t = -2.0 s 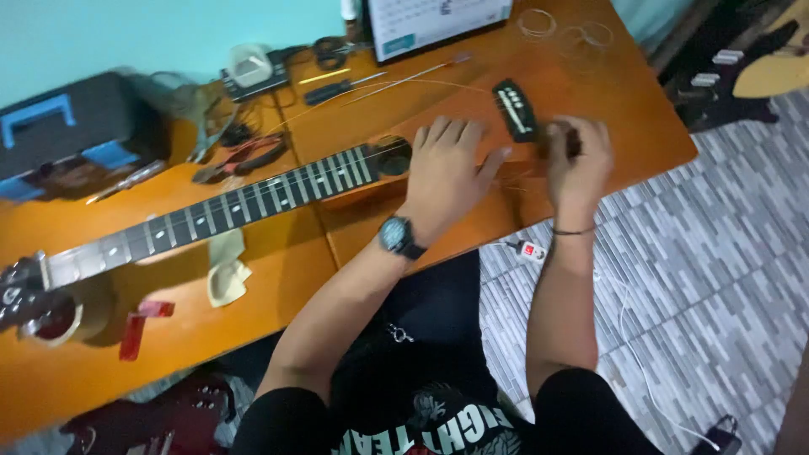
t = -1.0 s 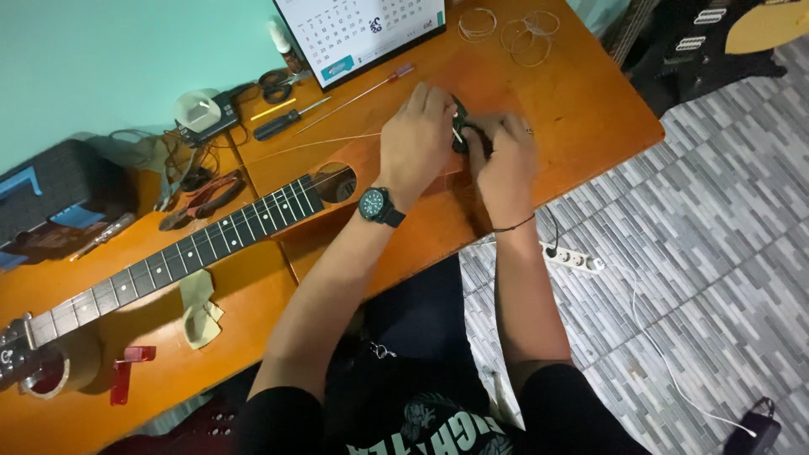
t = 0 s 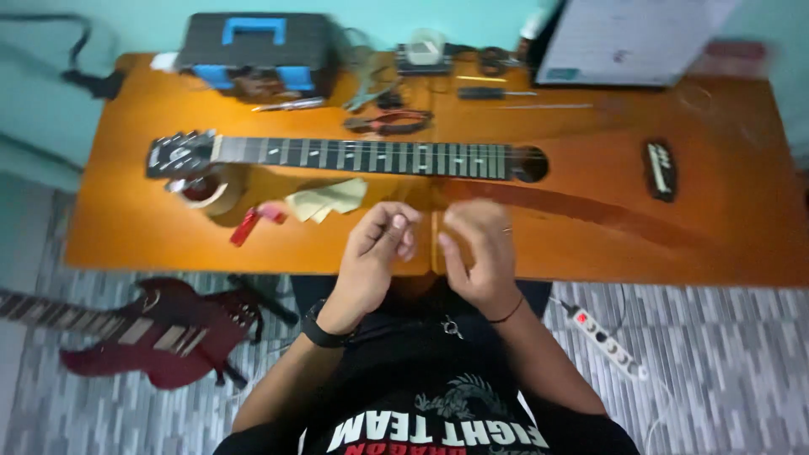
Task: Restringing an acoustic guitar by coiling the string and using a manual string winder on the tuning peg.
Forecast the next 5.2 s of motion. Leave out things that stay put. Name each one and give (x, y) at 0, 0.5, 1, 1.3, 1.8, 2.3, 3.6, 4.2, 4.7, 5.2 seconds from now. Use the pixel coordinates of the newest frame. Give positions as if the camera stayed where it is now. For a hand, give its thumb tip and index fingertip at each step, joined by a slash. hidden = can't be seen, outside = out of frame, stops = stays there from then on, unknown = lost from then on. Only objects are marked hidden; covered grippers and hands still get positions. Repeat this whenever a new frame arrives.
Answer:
bronze guitar string: (427, 215) (367, 218) (418, 194) (362, 232) (350, 234) (359, 261) (354, 267) (371, 284) (368, 263) (359, 253)
left hand: (400, 216)/(418, 217) (347, 230)/(357, 245) (320, 214)/(338, 219) (353, 235)/(370, 235) (298, 260)/(318, 267) (358, 278)/(373, 267) (366, 294)/(390, 281) (333, 311)/(343, 324) (337, 287)/(353, 290) (328, 259)/(340, 259)
right hand: (440, 237)/(444, 216) (358, 180)/(371, 164) (351, 243)/(362, 245) (363, 251)/(355, 254) (410, 236)/(380, 219) (366, 294)/(369, 296) (373, 311)/(388, 310) (369, 257)/(361, 258) (367, 269)/(365, 256) (374, 290)/(357, 267)

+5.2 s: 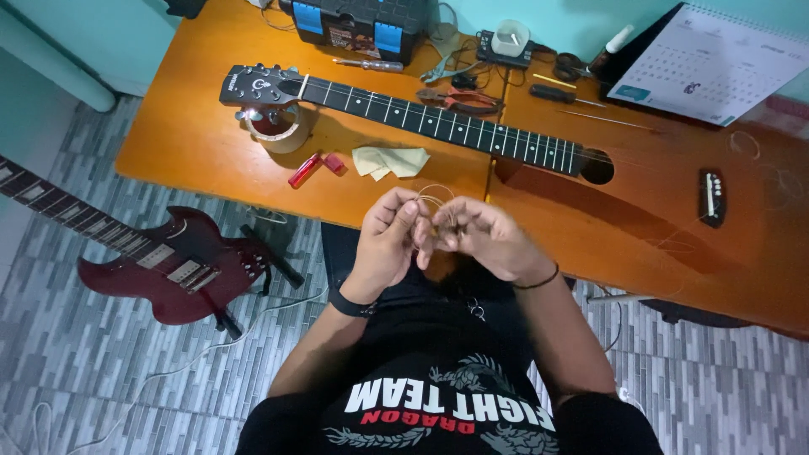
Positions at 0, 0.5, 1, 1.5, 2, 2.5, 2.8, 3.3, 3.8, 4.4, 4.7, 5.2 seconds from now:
bronze guitar string: (436, 206) (467, 220) (455, 223) (461, 224) (460, 234) (430, 223) (437, 223) (448, 237) (428, 222) (463, 214) (456, 218) (445, 215)
left hand: (414, 203)/(426, 205) (452, 238)/(456, 245) (432, 214)/(448, 217) (448, 220)/(450, 219) (449, 247)/(453, 248) (420, 197)/(410, 221) (438, 221)/(441, 213) (444, 258)/(449, 252) (413, 206)/(408, 215) (449, 252)/(461, 219) (444, 238)/(451, 231) (435, 220)/(444, 211)
right hand: (457, 239)/(437, 217) (451, 223)/(446, 192) (496, 227)/(469, 214) (484, 210)/(469, 217) (470, 209)/(457, 214) (449, 224)/(435, 236) (462, 214)/(449, 224) (459, 210)/(448, 219) (452, 218)/(446, 217) (486, 197)/(477, 196) (478, 200)/(470, 199) (473, 210)/(463, 207)

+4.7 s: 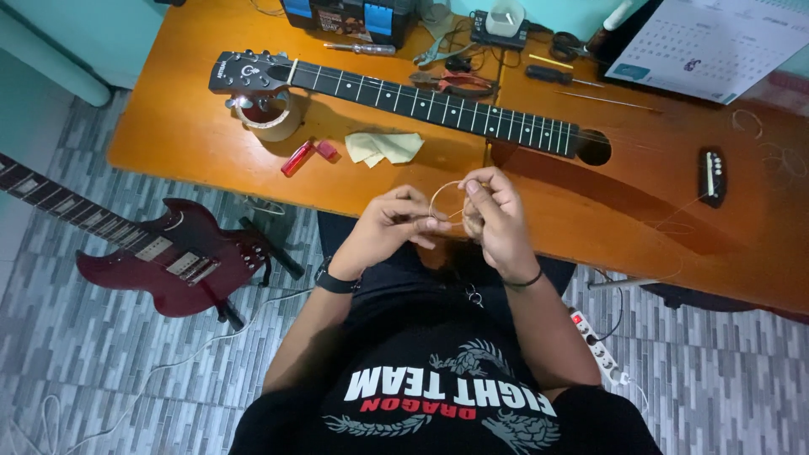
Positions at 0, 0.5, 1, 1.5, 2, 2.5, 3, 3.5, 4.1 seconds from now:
bronze guitar string: (449, 202) (437, 200) (428, 208) (437, 206) (437, 208) (435, 205) (433, 205) (423, 207) (427, 187)
left hand: (437, 222)/(444, 215) (428, 205)/(438, 195) (421, 198)/(421, 199) (433, 214)/(428, 209) (434, 219)/(438, 219) (444, 220)/(424, 213) (449, 225)/(427, 215) (440, 216)/(419, 209) (435, 211)/(418, 189)
right hand: (472, 183)/(464, 182) (467, 193)/(456, 191) (420, 220)/(431, 208) (445, 202)/(448, 205) (458, 192)/(444, 188) (455, 208)/(447, 198) (461, 206)/(458, 188) (455, 205)/(447, 193) (447, 201)/(448, 181)

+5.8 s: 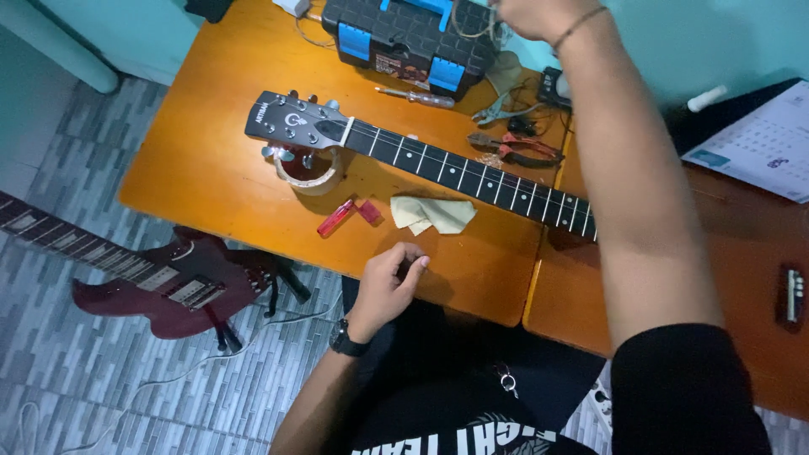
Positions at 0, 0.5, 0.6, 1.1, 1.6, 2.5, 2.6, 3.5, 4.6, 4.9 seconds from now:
bronze guitar string: (471, 18) (433, 3) stops
thin silver guitar string: hidden hidden hidden hidden hidden hidden hidden outside outside (733, 364)
coiled grey guitar string: (498, 23) hidden hidden hidden (477, 13) stops
left hand: (426, 257)/(424, 259) (425, 262)/(423, 261) (425, 261)/(423, 262) (424, 262)/(423, 264) (426, 265)/(424, 265) (426, 264)/(422, 265) (427, 264)/(422, 265) (618, 315)/(616, 317) outside (676, 317)/(699, 325)

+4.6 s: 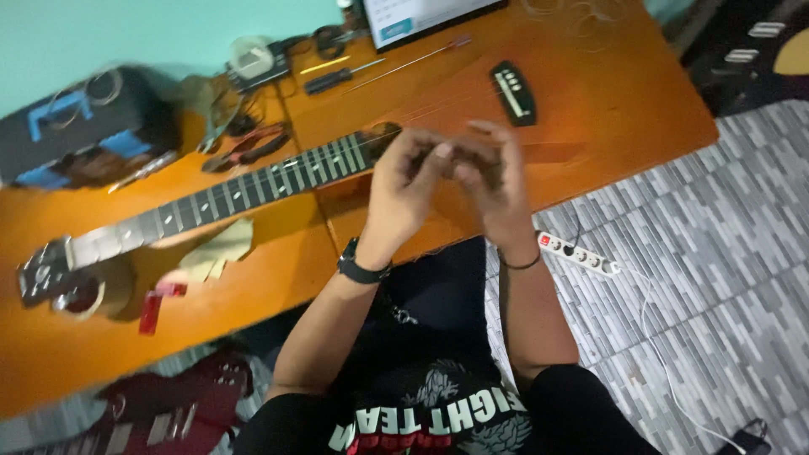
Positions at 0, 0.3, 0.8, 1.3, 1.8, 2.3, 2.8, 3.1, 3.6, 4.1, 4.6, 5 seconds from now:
thin silver guitar string: (453, 158) (317, 243) (239, 287) (227, 282) (219, 294) (212, 285) (210, 300) (224, 313) (185, 304) (167, 310) (188, 336) (201, 288)
left hand: (442, 147)/(449, 145) (281, 240)/(295, 235) (218, 297)/(231, 294) (196, 292)/(212, 308) (226, 298)/(209, 270) (165, 297)/(187, 295) (204, 302)/(220, 301) (202, 322)/(218, 326) (143, 346)/(167, 337) (82, 377)/(118, 373) (101, 369)/(134, 359) (103, 372)/(135, 362)
right hand: (458, 168)/(473, 125) (319, 261)/(310, 242) (242, 275)/(246, 272) (241, 262)/(228, 263) (229, 271)/(219, 254) (252, 286)/(245, 283) (203, 296)/(209, 298) (214, 286)/(216, 285) (237, 273)/(218, 274) (217, 295)/(203, 289) (233, 335)/(206, 332) (277, 287)/(261, 276)

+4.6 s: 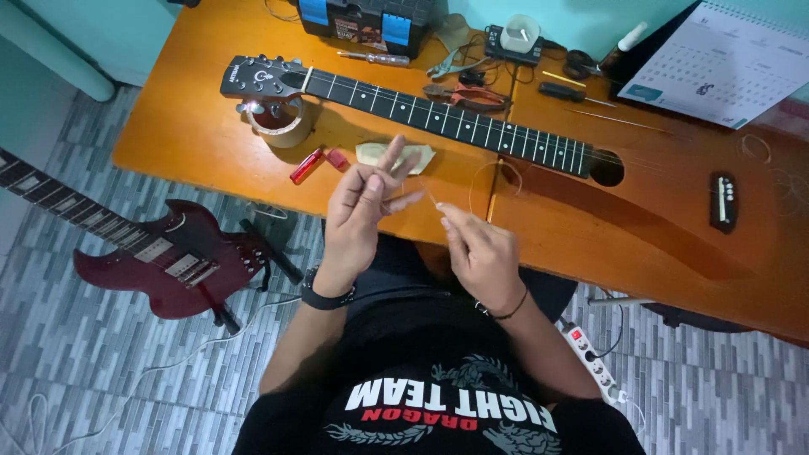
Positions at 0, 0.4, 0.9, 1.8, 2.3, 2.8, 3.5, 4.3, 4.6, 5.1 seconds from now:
thin silver guitar string: (432, 198) (458, 171) (431, 205) (451, 208) (428, 215) (425, 230) (457, 230) (452, 215) (456, 217) (461, 197)
left hand: (376, 175)/(395, 186) (368, 179)/(385, 189) (349, 171)/(368, 177) (435, 219)/(439, 230) (386, 195)/(402, 205) (398, 200)/(408, 210) (430, 229)/(442, 246) (429, 201)/(445, 205) (432, 202)/(448, 207) (448, 202)/(465, 213)
right hand: (445, 223)/(430, 206) (487, 212)/(476, 195) (442, 236)/(429, 224) (514, 201)/(497, 197) (480, 216)/(474, 211) (439, 270)/(433, 273) (490, 199)/(472, 198) (508, 191)/(492, 176) (496, 208)/(495, 172) (475, 208)/(470, 178)

